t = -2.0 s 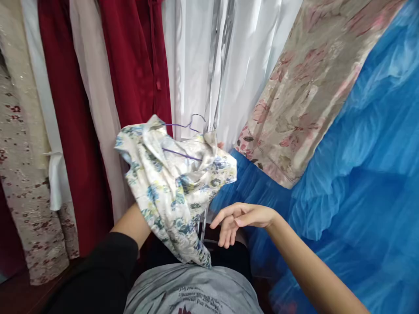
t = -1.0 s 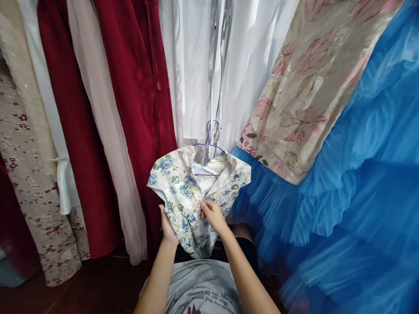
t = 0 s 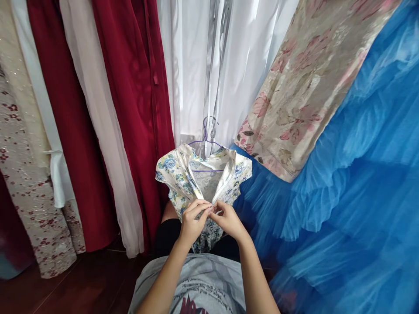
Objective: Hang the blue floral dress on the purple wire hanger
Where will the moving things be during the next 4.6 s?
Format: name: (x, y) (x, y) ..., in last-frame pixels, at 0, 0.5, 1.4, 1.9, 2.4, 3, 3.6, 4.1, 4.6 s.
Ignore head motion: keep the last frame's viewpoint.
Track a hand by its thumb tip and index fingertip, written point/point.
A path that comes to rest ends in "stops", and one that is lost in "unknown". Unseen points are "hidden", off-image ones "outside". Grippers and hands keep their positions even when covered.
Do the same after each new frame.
blue floral dress: (204, 192) (204, 188) (205, 190) (197, 181) (208, 215) (230, 214) (206, 199) (201, 184) (207, 192)
purple wire hanger: (205, 154) (205, 154) (205, 154) (205, 154) (205, 154) (205, 154) (205, 154) (202, 143) (204, 148)
left hand: (208, 209)/(213, 208) (208, 153)/(208, 154) (203, 153)/(206, 144) (154, 163)/(147, 165) (207, 189)/(201, 191) (211, 218)/(203, 223) (180, 184)/(177, 188) (164, 148)/(168, 147) (183, 141)/(179, 147)
right hand: (208, 212)/(211, 213) (214, 219)/(219, 220) (206, 161)/(204, 169) (201, 180)/(201, 188) (210, 209)/(212, 202) (253, 181)/(251, 183) (222, 155)/(225, 158) (226, 156)/(225, 158) (235, 156)/(227, 161)

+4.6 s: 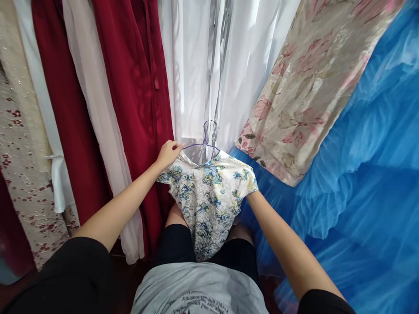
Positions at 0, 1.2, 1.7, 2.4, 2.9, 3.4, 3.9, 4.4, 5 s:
blue floral dress: (208, 196) (169, 218) (201, 192) (211, 198) (213, 198) (211, 193) (214, 198) (213, 197) (218, 203)
purple wire hanger: (206, 152) (195, 175) (210, 155) (216, 158) stops
right hand: (237, 160)/(229, 164) (222, 194)/(226, 166) (237, 172)/(242, 150) (215, 209)/(214, 222) (219, 211)/(215, 220) (221, 174)/(220, 179) (223, 162)/(220, 169) (216, 172)/(214, 181) (234, 195)/(229, 200)

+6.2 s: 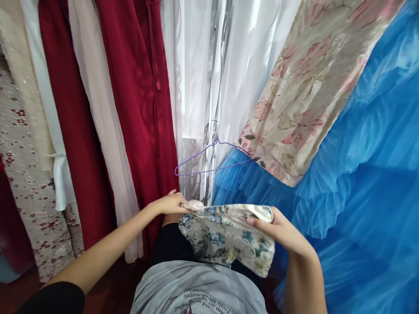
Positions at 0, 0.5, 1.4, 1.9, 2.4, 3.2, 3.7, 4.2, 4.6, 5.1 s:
blue floral dress: (227, 235) (202, 202) (216, 205) (224, 198) (211, 197) hidden hidden (195, 196) (205, 197) (206, 195)
purple wire hanger: (215, 156) (215, 156) (224, 152) (219, 149) (217, 152) hidden hidden (207, 158) stops
left hand: (190, 213)/(187, 212) (168, 165)/(173, 167) (198, 156)/(195, 156) (182, 154)/(182, 156) (168, 168)/(169, 167) unknown
right hand: (245, 222)/(245, 223) (228, 169)/(227, 169) (256, 176)/(261, 155) unknown

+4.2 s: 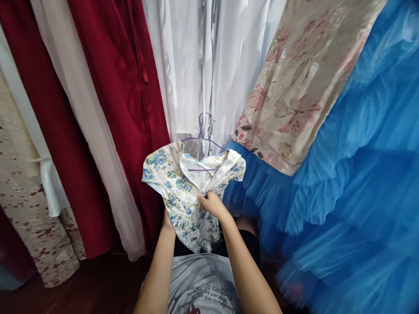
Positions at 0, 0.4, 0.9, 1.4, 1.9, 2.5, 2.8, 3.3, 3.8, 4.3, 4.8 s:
blue floral dress: (193, 192) (204, 192) (205, 190) (206, 185) (208, 189) (206, 192) (206, 192) (199, 176) (210, 211) (232, 223) (212, 199)
left hand: (174, 193)/(189, 190) (173, 194)/(162, 192) (212, 214)/(218, 209) (219, 199)/(219, 198) (213, 153)/(211, 151) (205, 156)/(210, 155) (200, 155)/(207, 153) (153, 152)/(146, 151) (192, 185)/(188, 186) (221, 223)/(211, 226) (188, 188)/(179, 195)
right hand: (198, 197)/(204, 205) (214, 204)/(221, 212) (214, 219)/(216, 214) (217, 211)/(224, 215) (217, 218)/(226, 221) (208, 166)/(211, 176) (202, 155)/(202, 162) (202, 184)/(208, 188) (222, 208)/(223, 205) (238, 196)/(239, 201) (224, 147)/(229, 148)

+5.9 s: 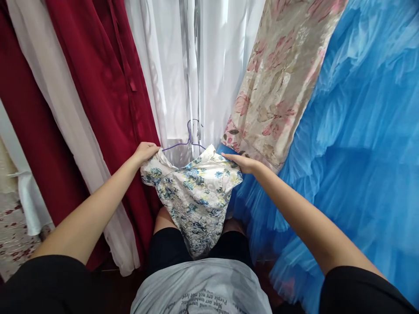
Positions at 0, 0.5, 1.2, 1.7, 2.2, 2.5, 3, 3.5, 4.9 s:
blue floral dress: (195, 194) (189, 181) (180, 206) (189, 181) (192, 195) (200, 196) (197, 195) (197, 193) (206, 191)
purple wire hanger: (191, 150) (165, 141) (189, 162) (201, 143) (194, 156) (199, 159) stops
right hand: (221, 158)/(223, 164) (219, 132)/(211, 146) (225, 176)/(226, 158) (225, 159)/(234, 148) (230, 173)/(229, 149) (228, 189)/(228, 191) (204, 204)/(206, 216) (204, 209)/(206, 216) (210, 220)/(218, 224)

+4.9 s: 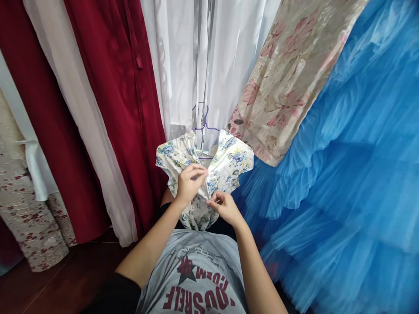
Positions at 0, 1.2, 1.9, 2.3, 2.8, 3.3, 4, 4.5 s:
blue floral dress: (206, 174) (201, 177) (209, 189) (210, 204) (213, 223) (230, 212) (225, 187) (210, 180)
left hand: (208, 174)/(211, 173) (199, 132)/(202, 129) (177, 172)/(176, 172) (215, 170)/(217, 175) (208, 197)/(219, 217) (183, 194)/(183, 197) (202, 186)/(198, 193) (171, 181)/(176, 184)
right hand: (206, 202)/(214, 206) (203, 148)/(207, 156) (233, 175)/(231, 182) (222, 174)/(214, 184) (223, 211)/(217, 206) (260, 181)/(257, 176) (249, 137)/(248, 141) (227, 137)/(225, 137)

